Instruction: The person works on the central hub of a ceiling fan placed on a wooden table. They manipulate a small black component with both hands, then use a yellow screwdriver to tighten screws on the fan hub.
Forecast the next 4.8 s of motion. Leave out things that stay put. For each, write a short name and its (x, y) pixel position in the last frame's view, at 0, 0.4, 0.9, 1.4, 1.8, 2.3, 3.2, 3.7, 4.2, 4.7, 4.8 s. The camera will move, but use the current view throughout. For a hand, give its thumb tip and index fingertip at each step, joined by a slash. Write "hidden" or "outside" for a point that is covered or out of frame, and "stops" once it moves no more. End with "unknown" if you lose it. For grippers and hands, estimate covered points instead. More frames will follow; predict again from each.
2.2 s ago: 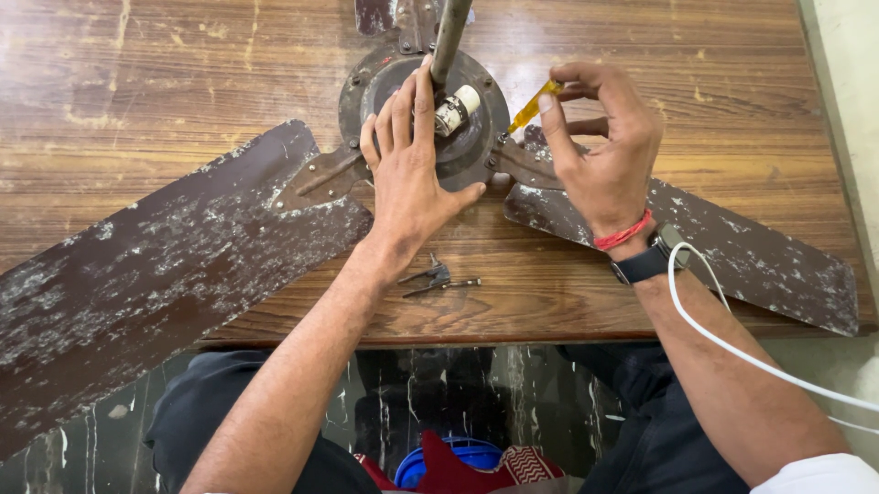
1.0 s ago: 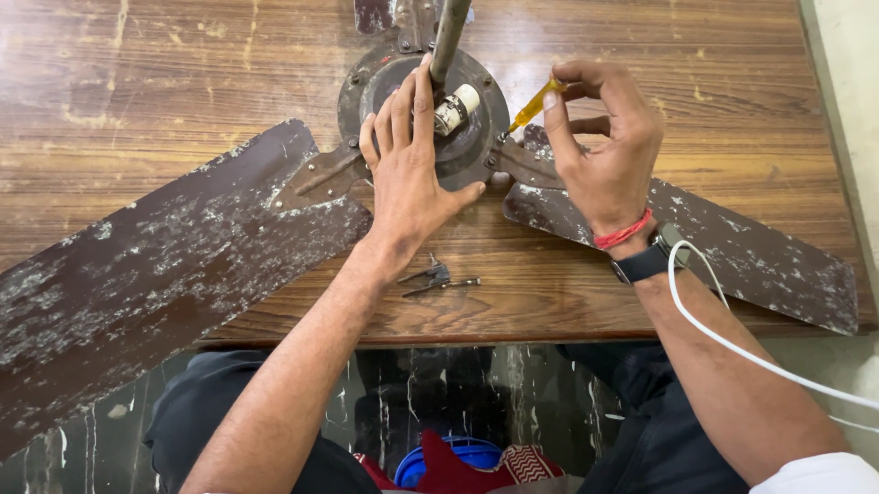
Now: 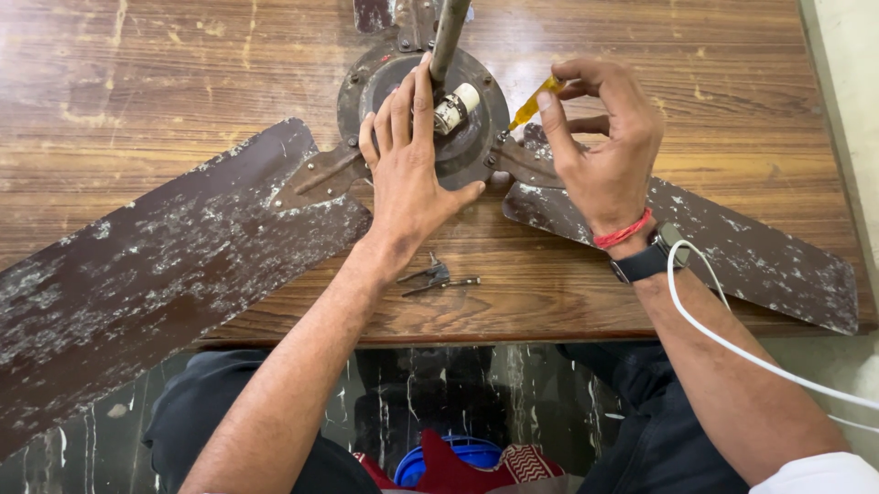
small metal screw: (500, 136) (500, 136) (501, 135) (502, 136) (502, 136) (500, 136) (505, 137) (513, 139) (519, 136) stops
left hand: (481, 190)/(415, 70) (481, 190)/(416, 69) (480, 189)/(416, 69) (481, 189)/(416, 70) (480, 188)/(417, 70) (479, 188)/(417, 70) (480, 189)/(419, 71) (477, 190)/(417, 68) (466, 184)/(403, 62) (465, 180)/(399, 53) (465, 180)/(399, 56)
right hand: (544, 93)/(554, 73) (547, 91)/(556, 72) (548, 92)/(555, 75) (548, 93)/(556, 74) (546, 94)/(557, 73) (540, 95)/(552, 76) (538, 96)/(548, 77) (529, 100)/(539, 74) (525, 98)/(534, 70) (532, 95)/(540, 63) (528, 99)/(541, 66)

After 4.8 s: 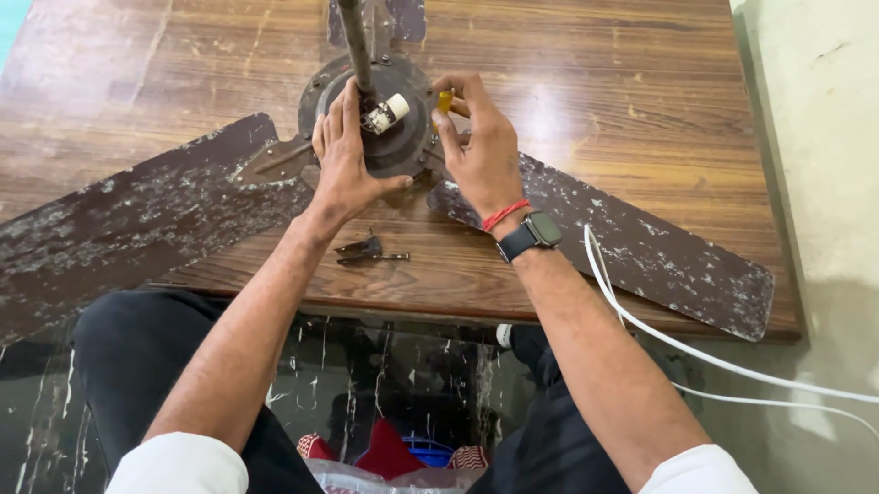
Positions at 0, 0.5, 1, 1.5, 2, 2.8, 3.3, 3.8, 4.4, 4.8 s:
yellow screwdriver: (444, 107) (429, 108) (423, 98) (412, 95) (415, 99) (413, 99) (412, 102) (423, 99) hidden hidden
small metal screw: (429, 136) (405, 125) (379, 99) (364, 93) (365, 93) (363, 94) (360, 96) (367, 98) (392, 115) (393, 120)
left hand: (409, 183)/(347, 78) (409, 181)/(347, 83) (413, 171)/(349, 75) (410, 169)/(353, 72) (410, 159)/(350, 72) stops
right hand: (435, 112)/(439, 86) (429, 105)/(433, 85) (434, 103)/(432, 75) (422, 99)/(414, 74) (422, 101)/(422, 76) (417, 109)/(421, 84) (416, 107)/(422, 83) (435, 104)/(434, 79) (411, 143)/(417, 122) (415, 135)/(415, 126)

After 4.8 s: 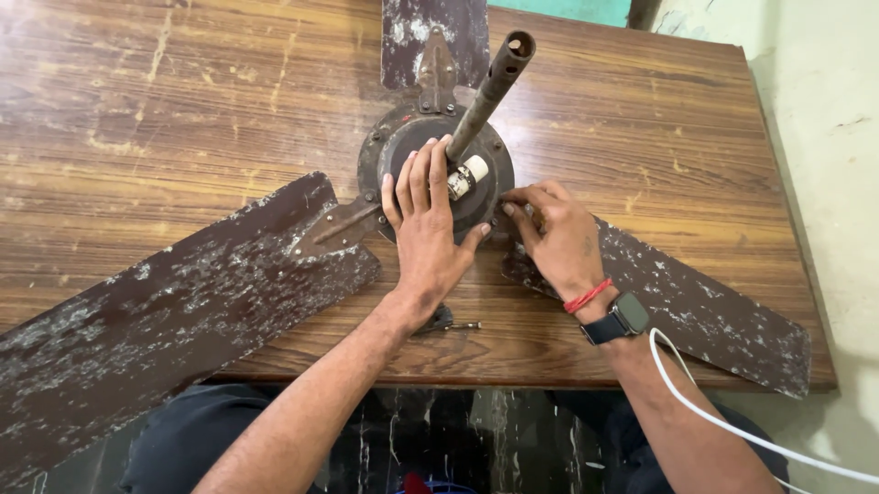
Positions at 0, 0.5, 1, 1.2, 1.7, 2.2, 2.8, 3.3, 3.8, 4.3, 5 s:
yellow screwdriver: hidden hidden (532, 209) (526, 222) (508, 251) (491, 280) (535, 204) (522, 208) (518, 209) stops
small metal screw: (504, 203) (505, 203) (505, 204) hidden hidden hidden (458, 300) (458, 300) (458, 300) (458, 300) hidden
right hand: (507, 208)/(505, 197) (511, 214)/(503, 196) (511, 212)/(506, 199) (506, 228)/(505, 216) (465, 309)/(464, 300) (486, 298)/(481, 285) (538, 197)/(548, 180) (524, 203)/(530, 193) (510, 212)/(511, 190) (515, 215)/(507, 190) (519, 215)/(530, 191)

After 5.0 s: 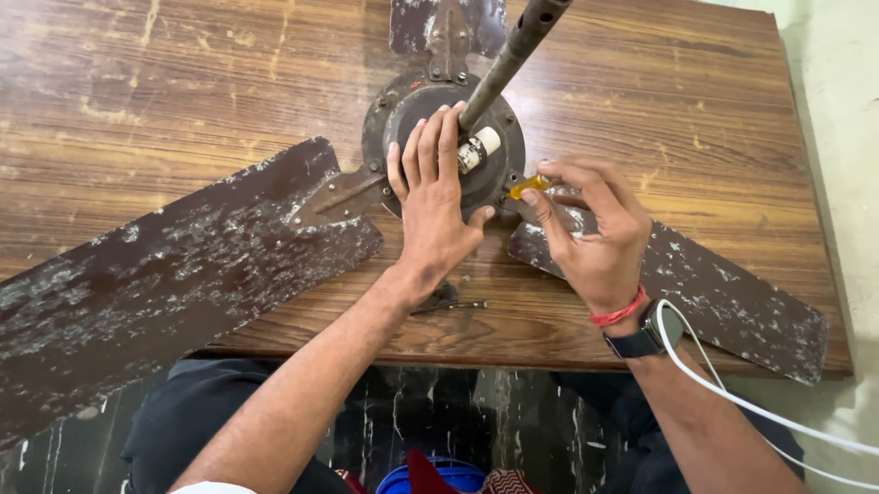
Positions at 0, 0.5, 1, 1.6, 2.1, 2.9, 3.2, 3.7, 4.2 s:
right hand: (531, 194)/(544, 167) (536, 194)/(540, 173) (542, 190)/(549, 172) (551, 189)/(556, 171) (553, 188)/(560, 168) (548, 191)/(551, 177) (546, 193)/(554, 176) (552, 188)/(555, 174) (552, 186)/(554, 170)

